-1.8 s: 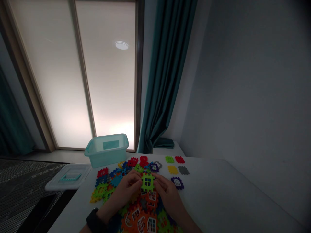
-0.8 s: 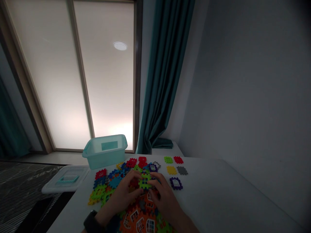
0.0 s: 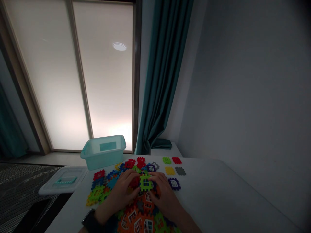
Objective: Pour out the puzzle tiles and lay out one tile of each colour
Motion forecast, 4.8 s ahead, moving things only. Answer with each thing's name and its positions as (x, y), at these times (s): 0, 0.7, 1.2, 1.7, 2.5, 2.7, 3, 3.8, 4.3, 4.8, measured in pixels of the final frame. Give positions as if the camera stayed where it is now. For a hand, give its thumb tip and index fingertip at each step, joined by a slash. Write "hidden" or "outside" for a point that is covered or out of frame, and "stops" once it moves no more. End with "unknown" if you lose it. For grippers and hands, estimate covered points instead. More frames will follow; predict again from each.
lime green window tile: (146, 182) (164, 164) (169, 157) (168, 158) (168, 159) (168, 160) (169, 159) (168, 159) (168, 159) hidden
left hand: (137, 189)/(141, 178) (156, 169)/(158, 163) (164, 159)/(165, 156) (163, 160)/(163, 157) (166, 165)/(163, 158) (166, 165)/(163, 158) (166, 165)/(163, 159) (166, 165)/(163, 159) (161, 162)/(161, 157) (146, 163)/(148, 162)
right hand: (153, 192)/(148, 183) (169, 170)/(164, 166) (173, 161)/(169, 158) (172, 162)/(168, 158) (171, 163)/(168, 160) (171, 163)/(168, 160) (171, 164)/(168, 161) (171, 163)/(168, 161) (171, 162)/(167, 159) (160, 167)/(157, 164)

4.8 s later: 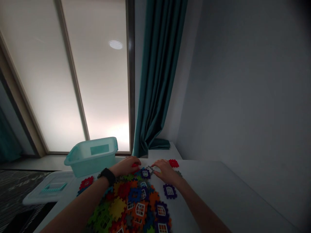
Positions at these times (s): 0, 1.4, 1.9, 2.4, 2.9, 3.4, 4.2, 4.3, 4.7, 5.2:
light blue square tile: hidden (103, 190) (105, 180) (130, 179) (130, 185) (130, 184) (128, 183) (127, 184) (127, 188) (128, 185)
left hand: (139, 168)/(141, 167) (105, 200)/(103, 190) (102, 187)/(106, 174) (124, 187)/(126, 180) (124, 194)/(127, 185) (124, 194)/(126, 179) (117, 186)/(122, 180) (116, 185)/(122, 180) (117, 185)/(123, 182) (121, 195)/(124, 178)
right hand: (154, 172)/(151, 168) (135, 183)/(131, 181) (139, 180)/(134, 176) (135, 190)/(132, 170) (132, 198)/(128, 180) (132, 197)/(128, 179) (132, 194)/(129, 178) (133, 194)/(129, 178) (134, 195)/(126, 180) (135, 192)/(129, 178)

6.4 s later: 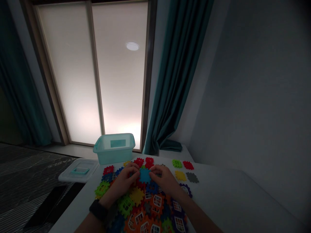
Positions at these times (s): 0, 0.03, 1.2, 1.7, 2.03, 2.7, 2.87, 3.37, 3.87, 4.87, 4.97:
light blue square tile: (145, 175) (145, 175) (143, 174) (145, 175) (150, 177) (185, 176) (194, 176) (210, 182) (209, 181) stops
left hand: (140, 172)/(138, 180) (140, 172)/(138, 181) (141, 182)/(139, 173) (142, 182)/(141, 170) (145, 185)/(146, 172) (165, 184)/(168, 183) (171, 183)/(172, 181) (172, 183)/(174, 180) (173, 184)/(173, 184) stops
right hand: (149, 173)/(148, 175) (148, 173)/(148, 175) (150, 181)/(146, 177) (151, 181)/(147, 178) (156, 184)/(152, 180) (189, 184)/(185, 176) (198, 184)/(194, 177) (213, 189)/(208, 184) (210, 187)/(207, 184) (206, 185)/(204, 182) (206, 185)/(204, 182)

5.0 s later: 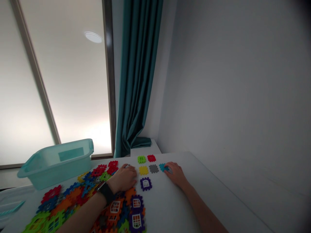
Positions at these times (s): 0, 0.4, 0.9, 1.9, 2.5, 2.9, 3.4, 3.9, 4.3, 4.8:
yellow square tile: hidden hidden hidden hidden hidden hidden hidden (91, 190) (93, 187) (106, 204)
left hand: (136, 181)/(136, 181) (136, 178)/(136, 178) (116, 175)/(119, 173) (90, 193)/(96, 189) (84, 200)/(90, 186) (87, 194)/(92, 187) (86, 205)/(95, 190) (87, 195)/(89, 194) (87, 185)/(89, 189) (103, 196)/(103, 201)
right hand: (165, 171)/(164, 169) (166, 172)/(164, 166) (144, 176)/(141, 171) (123, 201)/(118, 195) (122, 202)/(118, 196) (122, 202)/(118, 196) (122, 201)/(118, 196) (123, 200)/(118, 195) (123, 199)/(118, 192) (120, 201)/(110, 195)

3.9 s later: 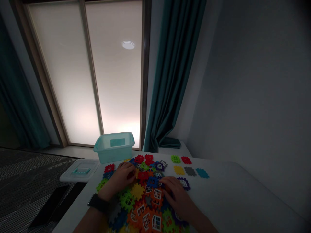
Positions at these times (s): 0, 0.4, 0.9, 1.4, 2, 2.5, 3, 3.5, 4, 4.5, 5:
yellow square tile: (136, 173) (140, 172) (152, 188) (153, 189) (156, 182) (156, 186) (157, 181) (156, 184) (156, 182) (156, 181) (156, 184)
left hand: (134, 177)/(135, 177) (136, 168)/(136, 172) (149, 181)/(148, 185) (150, 182)/(151, 184) (150, 191)/(152, 177) (151, 194)/(154, 179) (148, 183)/(152, 178) (147, 180)/(153, 176) (151, 190)/(152, 175) (149, 188)/(152, 174) (150, 178)/(150, 184)
right hand: (164, 191)/(159, 184) (165, 189)/(159, 182) (162, 190)/(154, 183) (162, 193)/(155, 184) (164, 189)/(161, 180) (163, 195)/(156, 180) (161, 191)/(158, 181) (164, 192)/(157, 186) (164, 190)/(159, 185) (164, 188)/(159, 185) (161, 178)/(160, 182)

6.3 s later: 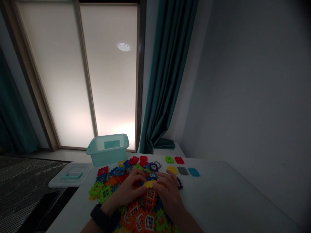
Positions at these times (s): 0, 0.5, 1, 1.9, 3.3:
yellow square tile: (149, 184) (148, 179) (149, 179) (167, 168) (171, 169)
left hand: (147, 189)/(146, 187) (145, 189)/(145, 174) (147, 189)/(145, 174) (163, 174)/(163, 165) (168, 173)/(168, 168)
right hand: (158, 187)/(153, 188) (156, 186)/(153, 186) (157, 186)/(153, 183) (174, 172)/(170, 169) (178, 173)/(174, 170)

